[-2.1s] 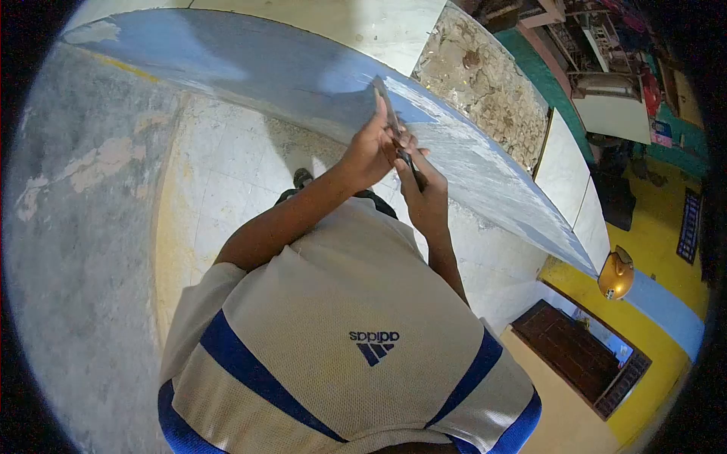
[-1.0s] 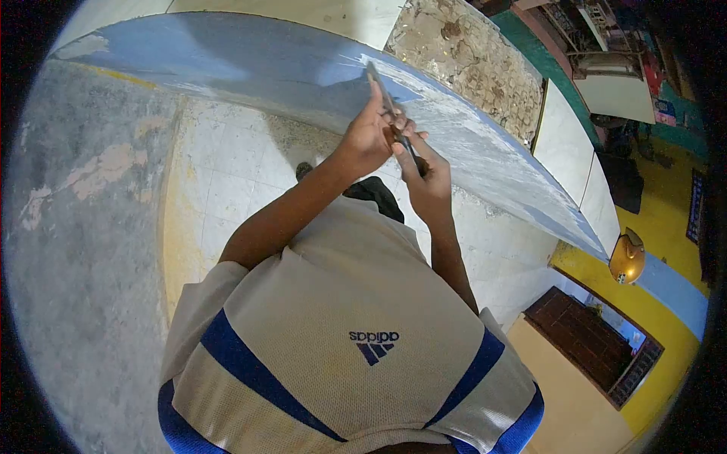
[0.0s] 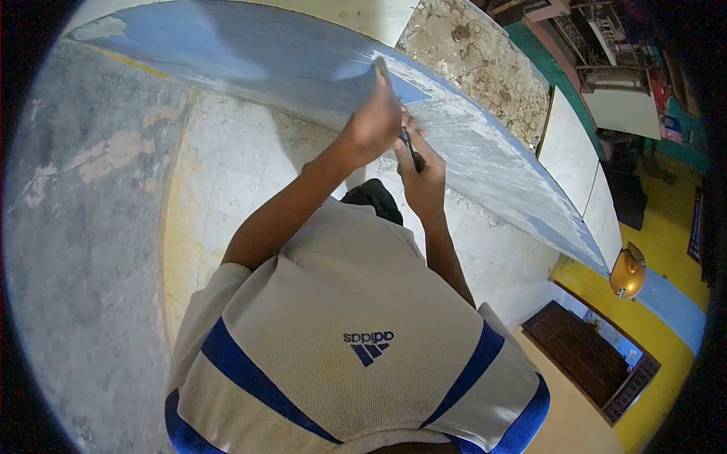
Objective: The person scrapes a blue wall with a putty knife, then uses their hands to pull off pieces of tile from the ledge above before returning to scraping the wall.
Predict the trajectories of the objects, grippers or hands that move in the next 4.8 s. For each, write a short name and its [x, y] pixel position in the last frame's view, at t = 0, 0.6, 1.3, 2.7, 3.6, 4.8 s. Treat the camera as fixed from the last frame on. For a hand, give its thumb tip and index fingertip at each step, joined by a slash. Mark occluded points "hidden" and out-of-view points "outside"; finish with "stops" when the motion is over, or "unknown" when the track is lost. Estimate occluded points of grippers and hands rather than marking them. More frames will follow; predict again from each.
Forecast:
metal putty knife with black handle: [398, 113] [420, 130] [408, 121] [404, 115] [401, 114] [373, 99]
left hand: [373, 77]/[400, 109] [404, 95]/[422, 129] [388, 88]/[410, 121] [384, 80]/[399, 109] [383, 87]/[404, 111] [375, 82]/[379, 103]
right hand: [396, 145]/[399, 133] [418, 160]/[426, 143] [408, 150]/[410, 136] [403, 146]/[406, 127] [402, 147]/[404, 133] [361, 112]/[352, 116]

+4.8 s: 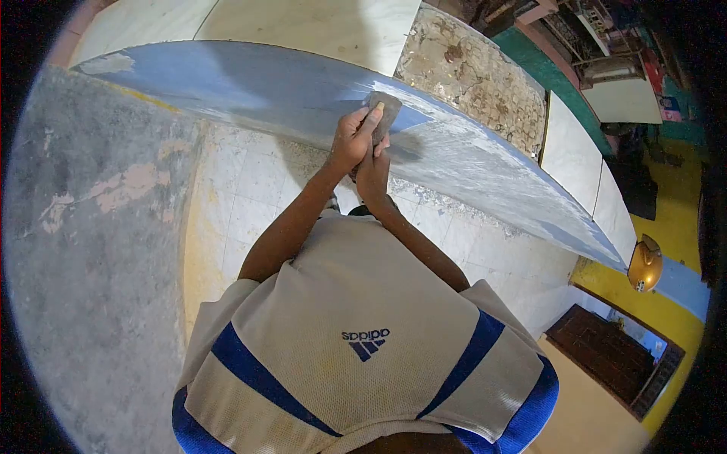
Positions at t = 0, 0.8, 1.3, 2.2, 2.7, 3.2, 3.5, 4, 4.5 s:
metal putty knife with black handle: [378, 126] [377, 121] [375, 137] [375, 116] [374, 127] [373, 127] [373, 129] [387, 131] [410, 129]
left hand: [379, 111]/[384, 130] [380, 102]/[379, 123] [378, 126]/[380, 145] [375, 100]/[376, 120] [378, 114]/[377, 136] [377, 112]/[377, 133] [372, 110]/[362, 121] [397, 76]/[401, 54] [402, 82]/[419, 61]
right hand: [369, 139]/[361, 144] [359, 131]/[349, 135] [362, 150]/[356, 164] [359, 127]/[355, 124] [357, 147]/[350, 153] [358, 142]/[350, 155] [357, 141]/[353, 159] [372, 136]/[370, 157] [397, 134]/[401, 157]

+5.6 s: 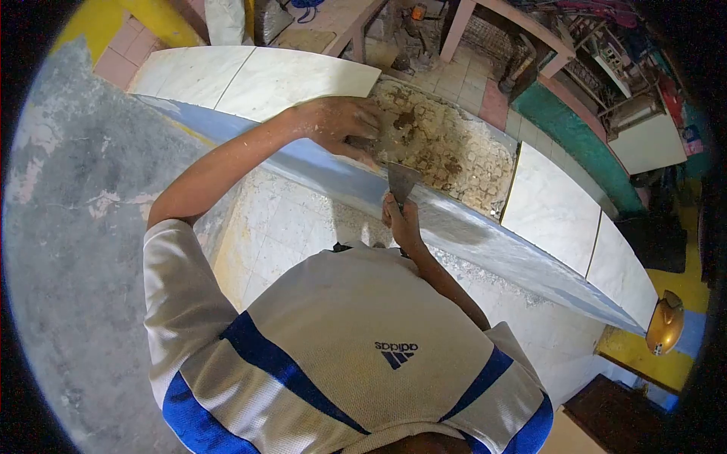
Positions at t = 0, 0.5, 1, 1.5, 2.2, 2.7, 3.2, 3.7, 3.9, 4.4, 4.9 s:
metal putty knife with black handle: [400, 190] [381, 197] [349, 192] [346, 187] [347, 185] [343, 184] [342, 183] [332, 178] [342, 190] [342, 186] [332, 164]
left hand: [364, 164]/[372, 135] [344, 105]/[338, 111] [337, 181]/[332, 180] [341, 181]/[351, 187] [337, 178]/[347, 176] [336, 176]/[336, 184] [340, 173]/[338, 193] [318, 165]/[340, 177] [338, 186]/[340, 194] [336, 181]/[338, 185] [322, 157]/[325, 161]
right hand: [387, 196]/[389, 213] [376, 206]/[375, 219] [344, 197]/[340, 203] [340, 193]/[335, 201] [341, 191]/[335, 196] [337, 189]/[326, 198] [339, 188]/[338, 194] [324, 186]/[334, 186] [328, 206]/[340, 199] [333, 193]/[340, 185] [325, 169]/[332, 157]

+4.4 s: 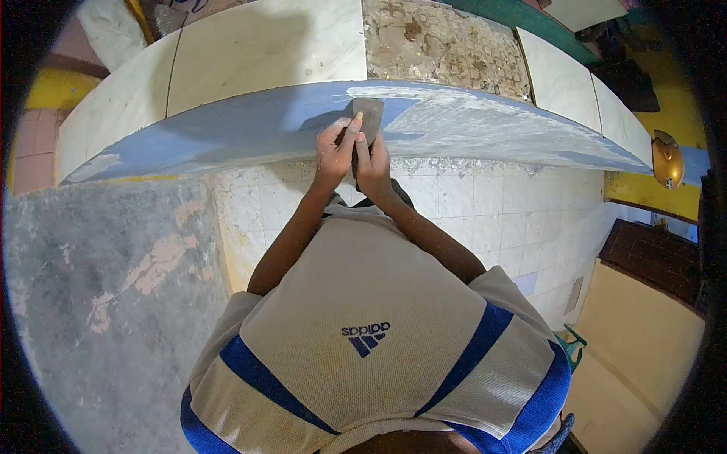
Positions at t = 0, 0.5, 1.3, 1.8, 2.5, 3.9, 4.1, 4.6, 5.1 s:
metal putty knife with black handle: [366, 126] [354, 103] [382, 136] [393, 130] [401, 135] [395, 28] stops
large white marbled tile: [269, 45] [271, 40] [270, 43] [266, 46] [273, 43] [268, 39] [263, 31] [268, 39] [261, 43]
left hand: [358, 123]/[360, 127] [341, 98]/[343, 104] outside [348, 3]/outside [333, 6]/outside [229, 12]/[220, 10] [224, 7]/[214, 8] [230, 13]/[220, 11] [225, 15]/[223, 11]
right hand: [362, 137]/[360, 127] [348, 111]/[345, 97] [373, 137]/[368, 148] [380, 133]/[377, 145] [387, 137]/[387, 145] [359, 37]/[378, 61] stops

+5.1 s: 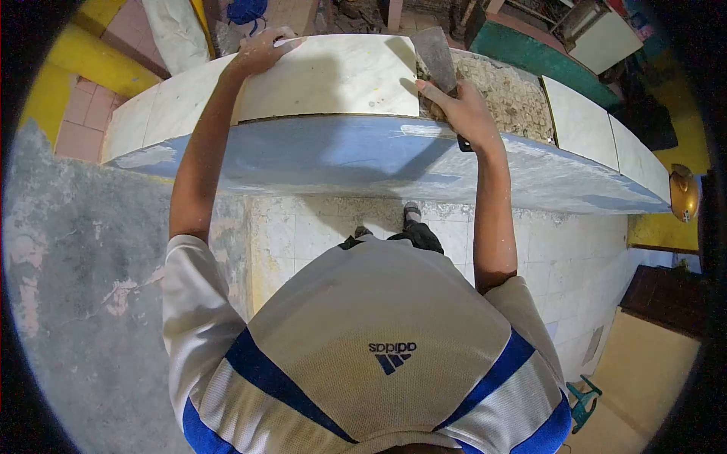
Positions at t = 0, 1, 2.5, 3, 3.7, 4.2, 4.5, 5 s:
metal putty knife with black handle: [444, 79] [412, 165] [399, 137] [410, 162] [408, 157] [410, 156] [390, 163] [422, 180]
left hand: [298, 44]/[294, 41] [381, 161]/[377, 150] [392, 132]/[392, 148] [404, 154]/[405, 167] [403, 151]/[400, 163] [399, 146]/[401, 162] [378, 155]/[392, 152] [402, 169]/[418, 169]
right hand: [418, 84]/[431, 105] [409, 169]/[398, 178] [392, 148]/[390, 144] [406, 166]/[401, 169] [404, 161]/[397, 163] [404, 160]/[398, 162] [389, 179]/[392, 164] [431, 207]/[428, 179]

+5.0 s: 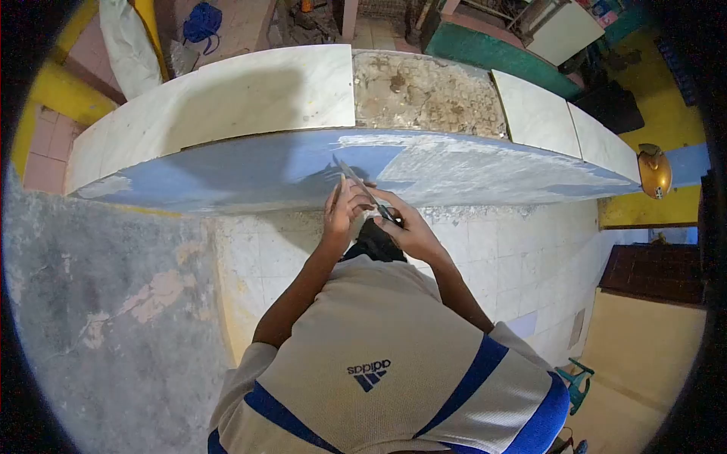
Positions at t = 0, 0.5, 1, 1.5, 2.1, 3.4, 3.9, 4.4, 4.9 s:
metal putty knife with black handle: [366, 191] [436, 178] [437, 179] [428, 168] [439, 177] [406, 170] [448, 185] [433, 175] [425, 173]
left hand: [345, 182]/[362, 180] [423, 170]/[432, 168] [411, 161]/[426, 166] [401, 158]/[421, 162] [419, 161]/[429, 164] [391, 161]/[406, 167] [427, 164]/[441, 170] [410, 158]/[429, 168] [401, 157]/[418, 166]
right hand: [376, 218]/[372, 189] [445, 201]/[439, 177] [447, 196]/[441, 175] [447, 189]/[439, 170] [452, 194]/[446, 179] [424, 187]/[416, 170] [453, 195]/[452, 183] [445, 197]/[440, 182] [440, 193]/[433, 176]

